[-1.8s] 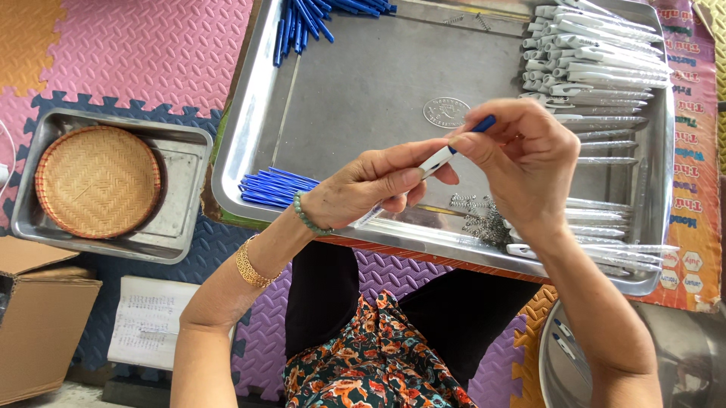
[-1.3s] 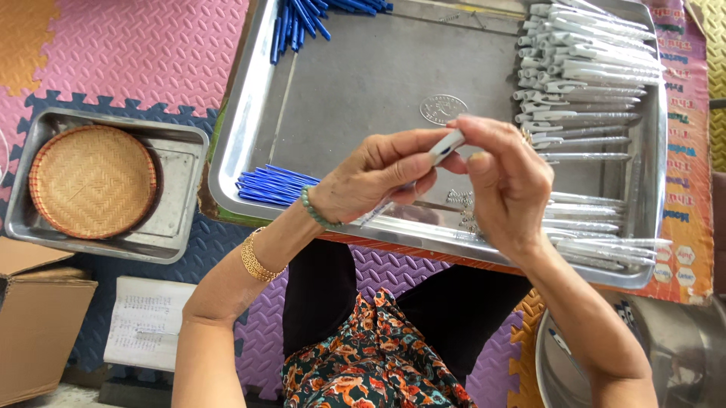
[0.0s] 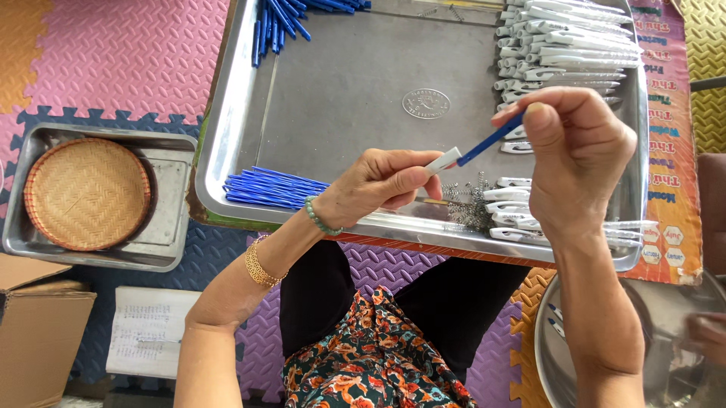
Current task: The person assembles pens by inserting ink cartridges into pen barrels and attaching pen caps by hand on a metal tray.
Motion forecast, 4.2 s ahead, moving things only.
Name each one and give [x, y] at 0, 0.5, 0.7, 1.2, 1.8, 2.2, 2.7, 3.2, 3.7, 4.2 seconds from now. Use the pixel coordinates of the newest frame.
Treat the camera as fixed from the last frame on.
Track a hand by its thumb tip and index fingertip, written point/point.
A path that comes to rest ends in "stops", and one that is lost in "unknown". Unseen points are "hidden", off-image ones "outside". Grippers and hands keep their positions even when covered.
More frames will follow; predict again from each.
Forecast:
white and clear pen barrel: [437, 164] [431, 167] [428, 168] [429, 173] [436, 171] [436, 161] [456, 171] [455, 180] [461, 179] [450, 164]
dark blue pen plunger tube: [491, 138] [476, 139] [470, 142] [461, 155] [460, 156] hidden hidden hidden hidden [482, 148]
left hand: [421, 175]/[449, 156] [418, 176]/[446, 164] [414, 178]/[442, 162] [414, 184]/[441, 163] [420, 181]/[448, 159] [424, 168]/[452, 146] [443, 177]/[473, 164] [442, 188]/[471, 173] [450, 195]/[469, 165] [436, 174]/[461, 157]
right hand: [534, 104]/[522, 108] [510, 108]/[511, 118] [495, 112]/[501, 116] [470, 124]/[497, 142] [464, 127]/[491, 150] [462, 155]/[460, 143] [482, 161]/[481, 154] [480, 156]/[479, 155] [492, 159]/[489, 160] [494, 132]/[484, 128]

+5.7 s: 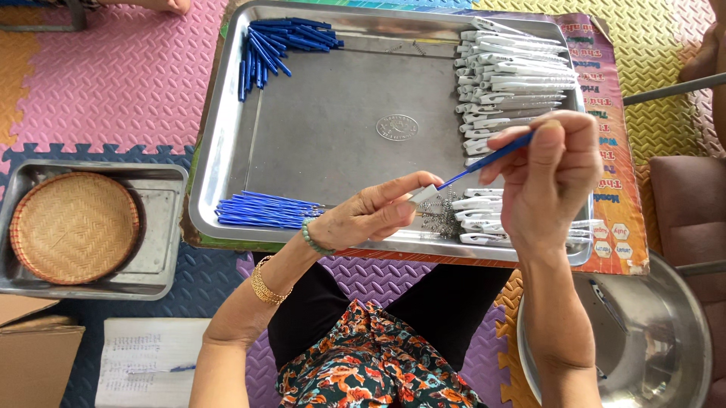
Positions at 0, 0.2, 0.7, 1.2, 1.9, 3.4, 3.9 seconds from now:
dark blue pen plunger tube: [503, 151] [489, 159] [477, 160] [470, 165] [450, 171] [444, 169] [442, 166]
thin blue ink cartridge: [448, 182] [443, 185] [433, 192] hidden hidden hidden hidden
left hand: [407, 208]/[440, 181] [407, 212]/[439, 185] [406, 209]/[437, 188] [400, 203]/[430, 182] [398, 203]/[423, 178] [404, 197]/[425, 178] [407, 193]/[428, 175]
right hand: [551, 128]/[538, 134] [534, 137]/[527, 137] [489, 154]/[490, 149] [482, 151]/[499, 147] [449, 162]/[463, 157] [448, 152]/[447, 152] [440, 161]/[441, 148]

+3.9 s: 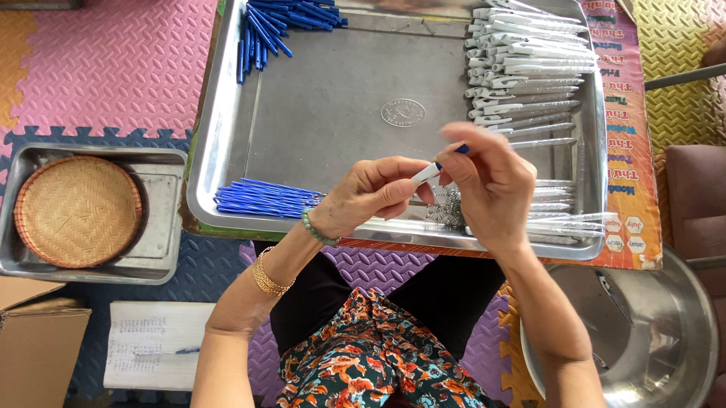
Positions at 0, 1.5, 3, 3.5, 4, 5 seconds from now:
white and clear pen barrel: [420, 177] [455, 190] [439, 189] [430, 192] [440, 198] [438, 186]
dark blue pen plunger tube: [450, 156] hidden hidden [466, 184] [467, 180] [468, 171]
left hand: [412, 184]/[435, 165] [444, 194]/[467, 180] [429, 196]/[452, 184] [420, 201]/[439, 188] [433, 209]/[452, 190] [431, 201]/[445, 178]
right hand: [448, 151]/[449, 137] [477, 172]/[473, 164] [466, 175]/[466, 170] [482, 179]/[470, 177] [464, 190]/[462, 188] [469, 179]/[475, 165]

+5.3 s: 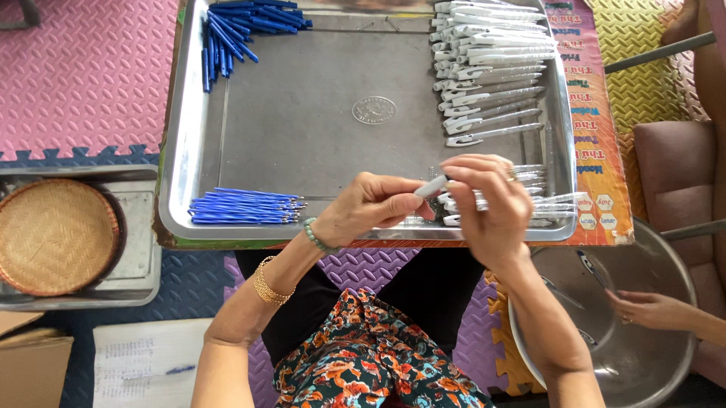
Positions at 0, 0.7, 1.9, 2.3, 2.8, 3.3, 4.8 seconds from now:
white and clear pen barrel: [425, 190] [426, 192] [434, 202] [422, 204] [418, 203] [417, 205] [413, 201]
dark blue pen plunger tube: hidden hidden hidden [471, 180] [461, 183] [459, 184] [445, 182]
left hand: [420, 201]/[436, 187] [419, 179]/[425, 218] [422, 205]/[435, 226] [407, 209]/[436, 191] [404, 210]/[432, 193] stops
right hand: [452, 181]/[445, 170] [454, 193]/[446, 174] [453, 183]/[460, 185] [501, 156]/[508, 158] [486, 165]/[489, 159] [478, 174]/[490, 159] [452, 180]/[455, 164]

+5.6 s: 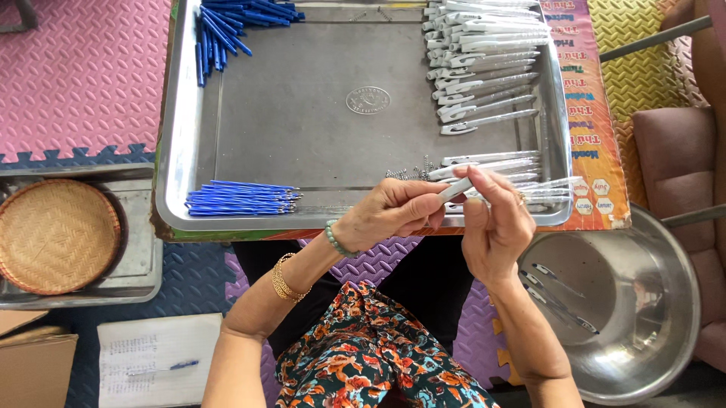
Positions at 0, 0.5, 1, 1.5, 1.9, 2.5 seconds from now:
white and clear pen barrel: [448, 193] [453, 204] [452, 207] [442, 212] [427, 218] [451, 245]
dark blue pen plunger tube: [464, 181] [480, 192] [482, 198] hidden hidden hidden
left hand: [435, 200]/[457, 190] [436, 207]/[462, 194] [436, 210]/[463, 201] [428, 213]/[454, 207] [419, 225]/[437, 211] [443, 259]/[455, 247]
right hand: [466, 200]/[467, 172] [494, 183]/[500, 182] [496, 202]/[485, 187] [459, 203]/[460, 200] [468, 207]/[465, 202] [468, 241]/[465, 223]

